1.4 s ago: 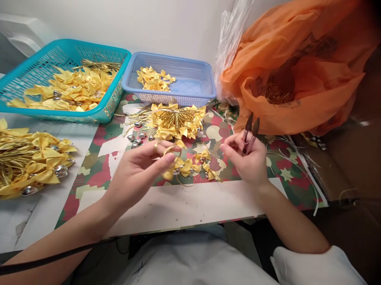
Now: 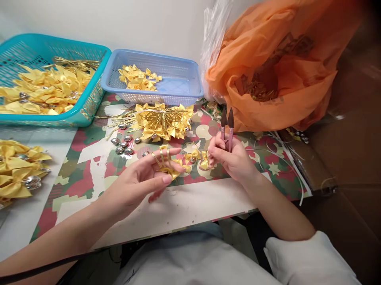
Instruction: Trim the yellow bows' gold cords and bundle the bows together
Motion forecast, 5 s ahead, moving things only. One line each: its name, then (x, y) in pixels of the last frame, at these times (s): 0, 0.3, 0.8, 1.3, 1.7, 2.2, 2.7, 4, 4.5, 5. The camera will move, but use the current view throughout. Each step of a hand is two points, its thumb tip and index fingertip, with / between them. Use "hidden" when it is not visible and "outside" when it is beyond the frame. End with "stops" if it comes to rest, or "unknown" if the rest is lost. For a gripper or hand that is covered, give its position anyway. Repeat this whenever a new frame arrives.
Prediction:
pink-handled thread snips: (227, 129) (214, 147) (213, 152) (212, 154) (212, 150) (174, 208) (163, 208) (201, 162) (192, 159) (186, 162)
small bunch of yellow bows with gold cords: (167, 163) (176, 170) (161, 162) (172, 171) (172, 172) (124, 143) (131, 146) (149, 153) (147, 157) (146, 157)
yellow bow with bell: (205, 163) (193, 168) hidden hidden hidden hidden hidden hidden hidden hidden
yellow bow with bell: (188, 167) (192, 167) (199, 167) (185, 177) (182, 175) hidden hidden hidden hidden hidden
yellow bow with bell: (173, 170) (173, 170) (173, 170) (173, 170) (173, 170) (173, 170) (168, 167) (168, 166) (163, 162) (161, 163)
left hand: (174, 174)/(180, 151) (183, 181)/(190, 164) (172, 167)/(174, 151) (187, 185)/(189, 171) (186, 184)/(179, 187) (120, 139)/(117, 122) (143, 149)/(141, 141) (176, 170)/(175, 158) (176, 168)/(171, 172) (175, 170)/(172, 173)
right hand: (206, 148)/(224, 151) (199, 171)/(215, 169) (210, 170)/(209, 166) (189, 179)/(215, 167) (188, 171)/(214, 164) (174, 193)/(180, 201) (172, 182)/(174, 192) (178, 163)/(198, 172) (190, 166)/(205, 169) (185, 165)/(206, 172)

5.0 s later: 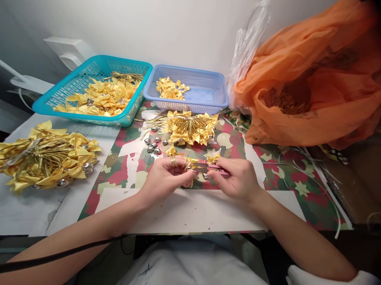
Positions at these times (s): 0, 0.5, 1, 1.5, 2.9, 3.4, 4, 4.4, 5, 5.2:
pink-handled thread snips: (208, 167) (208, 169) (210, 170) (221, 159) (225, 163) (242, 148) (233, 148) (231, 150) (213, 165) (216, 164)
small bunch of yellow bows with gold cords: (175, 158) (175, 158) (176, 158) (176, 159) (180, 162) (185, 164) (194, 168) (195, 170) (185, 159) (185, 157)
yellow bow with bell: (191, 165) (191, 165) (192, 166) (193, 165) (202, 170) (207, 167) (207, 170) (206, 171) hidden hidden
left hand: (198, 173)/(196, 176) (197, 174)/(194, 178) (200, 174)/(194, 179) (201, 168)/(193, 179) (204, 170)/(200, 179) (202, 174)/(202, 166) (203, 182)/(202, 171) (203, 183)/(199, 179) (186, 156)/(194, 148) (190, 162)/(197, 146)
right hand: (208, 170)/(227, 179) (207, 171)/(229, 181) (208, 169)/(229, 182) (219, 160)/(233, 173) (201, 176)/(221, 174) (213, 162)/(234, 164) (209, 165)/(228, 164) (206, 168)/(227, 166) (205, 175)/(219, 173) (207, 176)/(220, 174)

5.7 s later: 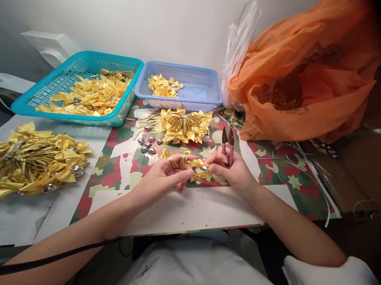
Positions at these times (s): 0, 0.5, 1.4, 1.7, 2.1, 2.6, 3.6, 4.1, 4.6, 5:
pink-handled thread snips: (227, 146) (219, 145) (221, 144) (221, 143) (224, 142) (256, 135) (221, 182) (253, 162) (240, 159) (236, 160)
small bunch of yellow bows with gold cords: (183, 163) (187, 166) (189, 168) (189, 168) (188, 167) (188, 166) (189, 167) (185, 167) (190, 171) (192, 172)
yellow bow with bell: (202, 170) (200, 170) (200, 171) (200, 171) (201, 171) (205, 163) (198, 171) (209, 162) (211, 173) (212, 174)
yellow bow with bell: hidden hidden hidden hidden (205, 156) (220, 142) stops
left hand: (197, 171)/(197, 166) (199, 168)/(187, 180) (196, 163)/(194, 175) (196, 162)/(193, 175) (193, 165)/(185, 180) (198, 169)/(190, 177) (187, 169)/(180, 179) (192, 162)/(192, 167) (184, 177)/(211, 168) (191, 176)/(216, 171)
right hand: (206, 166)/(226, 165) (204, 163)/(218, 163) (205, 162)/(218, 161) (206, 161)/(218, 161) (208, 158)/(220, 159) (227, 146)/(240, 154) (207, 174)/(226, 183) (217, 158)/(240, 171) (212, 164)/(235, 171) (209, 166)/(233, 171)

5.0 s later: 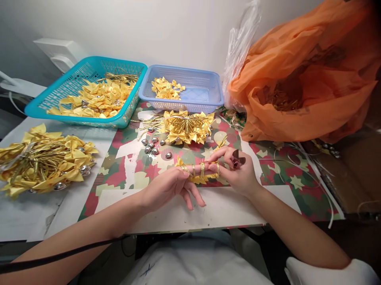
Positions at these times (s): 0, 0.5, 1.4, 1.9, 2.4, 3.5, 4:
pink-handled thread snips: (238, 160) (235, 162) (235, 150) (235, 135) (217, 160) hidden (296, 85)
small bunch of yellow bows with gold cords: (194, 172) (195, 172) (199, 183) (191, 168) (189, 168) (198, 178) (198, 178)
yellow bow with bell: (221, 144) (221, 144) (220, 147) (219, 148) (203, 173) hidden hidden
left hand: (194, 175)/(218, 171) (201, 174)/(217, 175) (207, 188)/(199, 194) (198, 172)/(205, 165) (209, 184)/(202, 175) (201, 179)/(198, 178) (201, 179)/(196, 179)
right hand: (211, 166)/(235, 170) (209, 168)/(233, 171) (212, 179)/(234, 165) (226, 143)/(227, 143) (205, 168)/(213, 168) (279, 90)/(286, 90) (284, 93)/(285, 90)

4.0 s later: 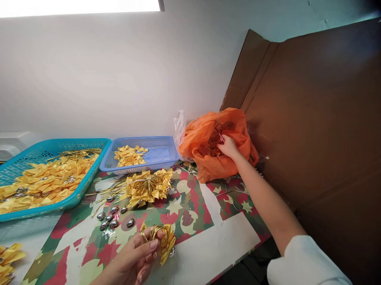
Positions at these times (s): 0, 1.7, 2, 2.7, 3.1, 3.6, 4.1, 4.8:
pink-handled thread snips: (221, 140) hidden (198, 181) (196, 191) (197, 190) (190, 206) (194, 197) (203, 194)
small bunch of yellow bows with gold cords: (162, 238) (149, 220) (147, 221) (150, 223) (150, 224) (160, 226) (162, 233) (161, 236)
yellow bow with bell: hidden (183, 209) (183, 209) (183, 209) (184, 209) (175, 231) hidden hidden
yellow bow with bell: hidden (187, 209) (187, 209) (187, 209) (187, 209) (187, 209) (187, 209) (185, 219)
left hand: (163, 237)/(162, 240) (158, 221)/(157, 204) (157, 221)/(157, 205) (162, 225)/(162, 210) (163, 225)/(164, 212) (174, 234)/(171, 229) (168, 236)/(158, 238) (160, 227)/(167, 232)

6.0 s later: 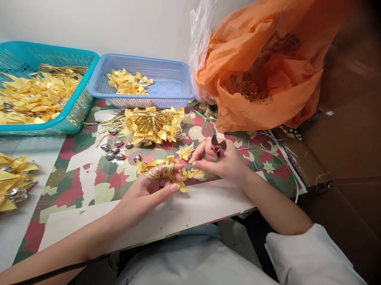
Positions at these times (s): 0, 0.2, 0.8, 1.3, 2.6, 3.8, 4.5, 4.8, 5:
pink-handled thread snips: (218, 147) (202, 174) (193, 146) (221, 151) (190, 170) (191, 170) stops
small bunch of yellow bows with gold cords: (165, 171) (163, 170) (168, 191) (160, 177) (145, 171) stops
yellow bow with bell: (193, 173) (181, 179) hidden hidden hidden hidden hidden hidden hidden
yellow bow with bell: (186, 153) (186, 153) (186, 153) (184, 163) (164, 177) stops
left hand: (180, 184)/(184, 170) (183, 189)/(180, 182) (172, 184)/(168, 201) (159, 168)/(158, 188) (175, 182)/(163, 184) (172, 182)/(160, 188) (172, 179)/(164, 182) (174, 182)/(167, 180) (173, 181)/(168, 177)
right hand: (190, 166)/(217, 160) (182, 179)/(204, 176) (192, 154)/(193, 153) (196, 155)/(215, 160) (186, 174)/(207, 178) (186, 172)/(206, 179) (187, 177)/(202, 175) (184, 180)/(202, 177) (185, 180)/(202, 178)

